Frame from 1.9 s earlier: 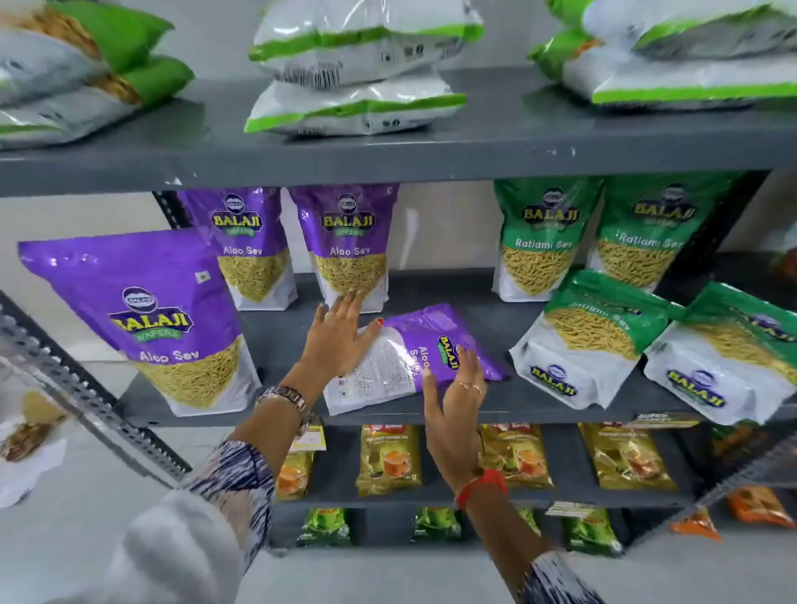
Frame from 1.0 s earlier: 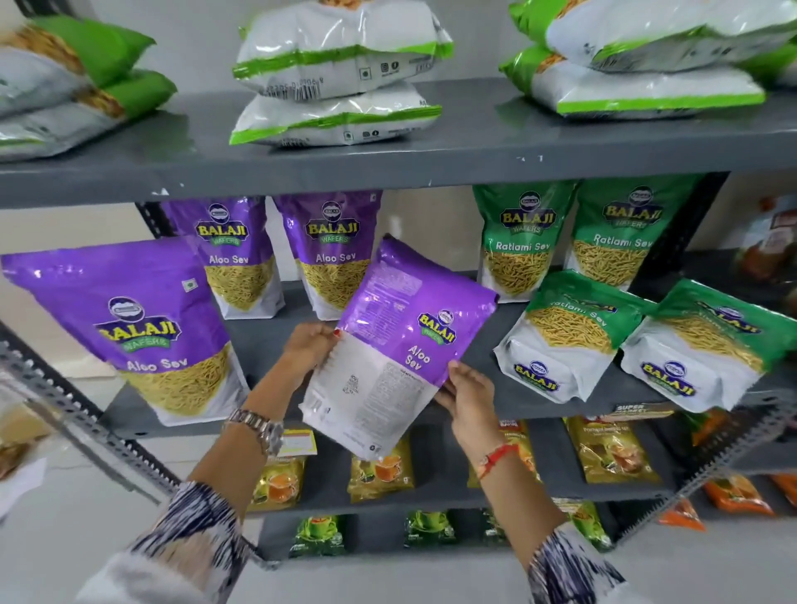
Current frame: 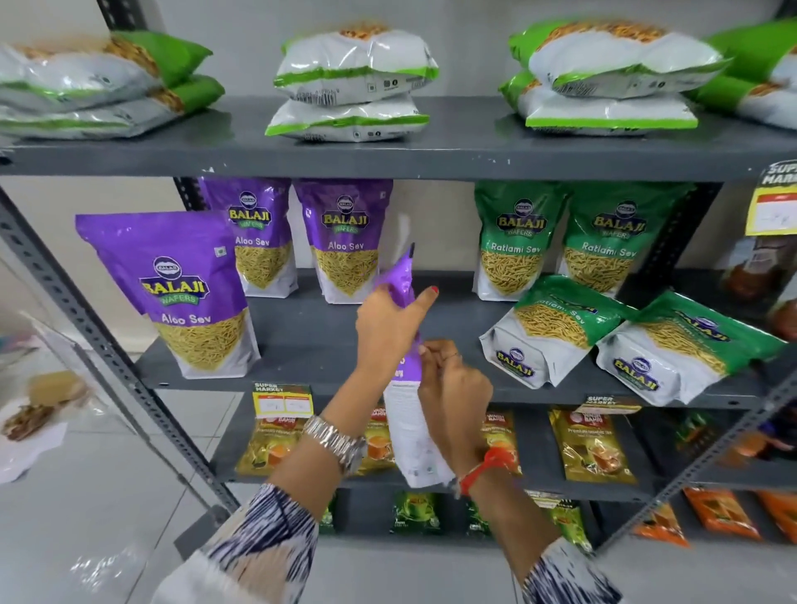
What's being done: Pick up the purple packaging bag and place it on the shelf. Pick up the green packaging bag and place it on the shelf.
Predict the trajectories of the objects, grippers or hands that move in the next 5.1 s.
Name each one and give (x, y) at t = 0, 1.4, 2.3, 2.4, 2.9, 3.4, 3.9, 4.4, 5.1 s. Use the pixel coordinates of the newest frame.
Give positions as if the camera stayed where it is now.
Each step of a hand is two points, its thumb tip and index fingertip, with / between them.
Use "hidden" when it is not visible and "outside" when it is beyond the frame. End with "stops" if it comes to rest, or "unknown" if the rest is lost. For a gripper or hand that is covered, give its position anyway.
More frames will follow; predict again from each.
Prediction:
purple Aloo Sev bag: (408, 374) (412, 334) (318, 297) stops
green Ratlami Sev bag: (550, 328) (550, 328) (550, 328) (550, 328) (550, 328) (546, 329) (548, 332) (550, 339) (559, 346)
left hand: (431, 286)/(408, 309) (400, 382)/(386, 356) (304, 331)/(290, 310) (302, 329)/(286, 309) (321, 341)/(279, 323) (512, 289)/(514, 307) (520, 311)/(524, 320) (501, 347)/(506, 352) (493, 362)/(507, 371)
right hand: (427, 347)/(424, 348) (432, 342)/(432, 330) (321, 304)/(334, 293) (318, 303)/(333, 292) (383, 334)/(404, 304) (569, 339)/(580, 344) (581, 363)/(577, 358) (608, 380)/(604, 376) (625, 395)/(618, 393)

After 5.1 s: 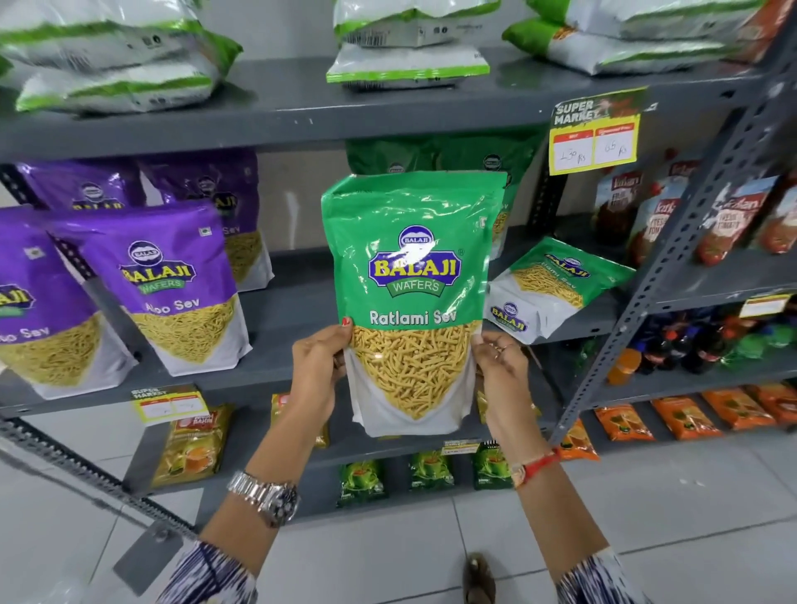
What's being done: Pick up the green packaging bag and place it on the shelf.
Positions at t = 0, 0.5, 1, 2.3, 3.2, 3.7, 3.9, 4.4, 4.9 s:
green Ratlami Sev bag: (412, 303) (417, 246) stops
green Ratlami Sev bag: (550, 288) (550, 288) (550, 288) (557, 289) (536, 329) (541, 303) (537, 270) (521, 255) (521, 252)
left hand: (350, 327)/(363, 334) (372, 265)/(381, 263) (363, 267)/(373, 270) (510, 284)/(510, 286) (476, 367)/(483, 373) (493, 323)/(498, 319) (491, 291)/(494, 285) (483, 272)/(486, 267) (482, 289)/(482, 285)
right hand: (475, 338)/(469, 337) (465, 274)/(460, 272) (475, 272)/(470, 261) (611, 323)/(609, 315) (630, 363)/(621, 351) (606, 322)/(601, 315) (599, 277)/(590, 274) (571, 256)/(563, 253) (565, 270)/(553, 267)

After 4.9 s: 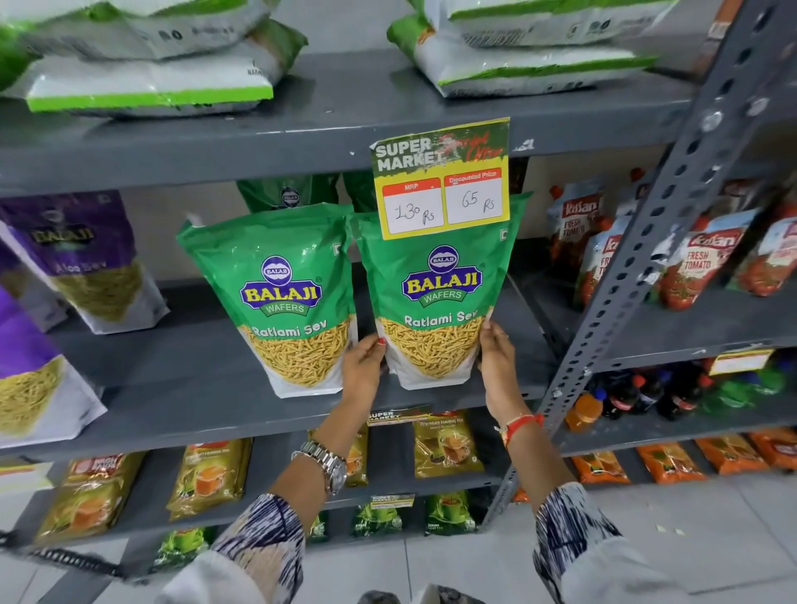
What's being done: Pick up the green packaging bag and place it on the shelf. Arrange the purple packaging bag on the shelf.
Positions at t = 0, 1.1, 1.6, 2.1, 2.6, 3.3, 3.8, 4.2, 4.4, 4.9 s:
green Ratlami Sev bag: (284, 303) (292, 303) (284, 301) (275, 303) (292, 309) (298, 313) stops
green Ratlami Sev bag: (436, 299) (438, 299) (438, 299) (438, 299) (438, 299) (438, 299) (452, 299) (458, 315) stops
left hand: (382, 345)/(386, 338) (243, 330)/(237, 313) (221, 271)/(230, 264) (208, 270)/(223, 268) (253, 335)/(266, 326) (260, 364)/(261, 359) (403, 358)/(383, 341) (388, 381)/(375, 355) (283, 410)/(293, 396) outside
right hand: (482, 325)/(471, 319) (350, 331)/(361, 318) (339, 255)/(337, 251) (341, 258)/(332, 257) (320, 342)/(344, 329) (401, 360)/(411, 352) (475, 324)/(480, 319) (479, 348)/(492, 342) (395, 400)/(402, 392) (67, 393)/(106, 371)

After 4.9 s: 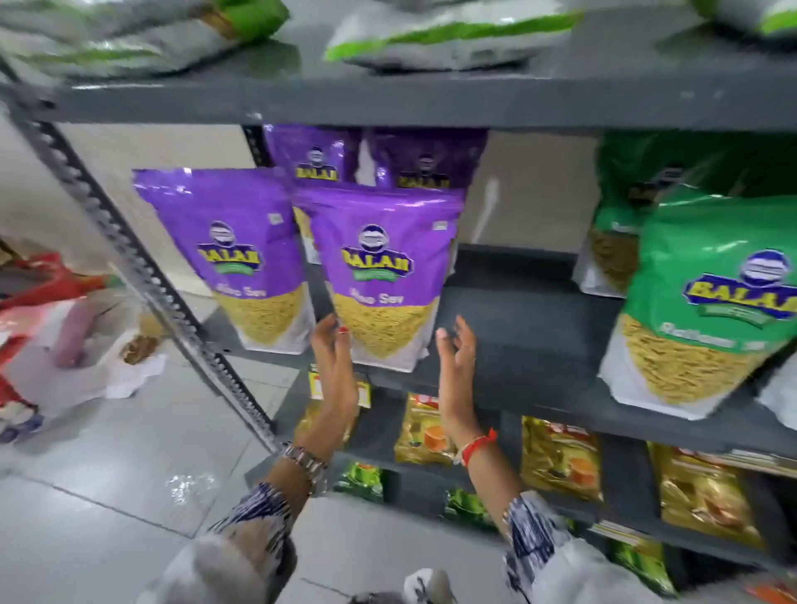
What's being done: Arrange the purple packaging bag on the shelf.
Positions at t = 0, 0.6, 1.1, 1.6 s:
left hand: (340, 334)/(334, 321) (342, 309)/(338, 302) (215, 322)/(213, 316) (217, 293)/(224, 285)
right hand: (436, 333)/(452, 319) (407, 305)/(424, 299) (290, 345)/(299, 339) (269, 303)/(305, 296)

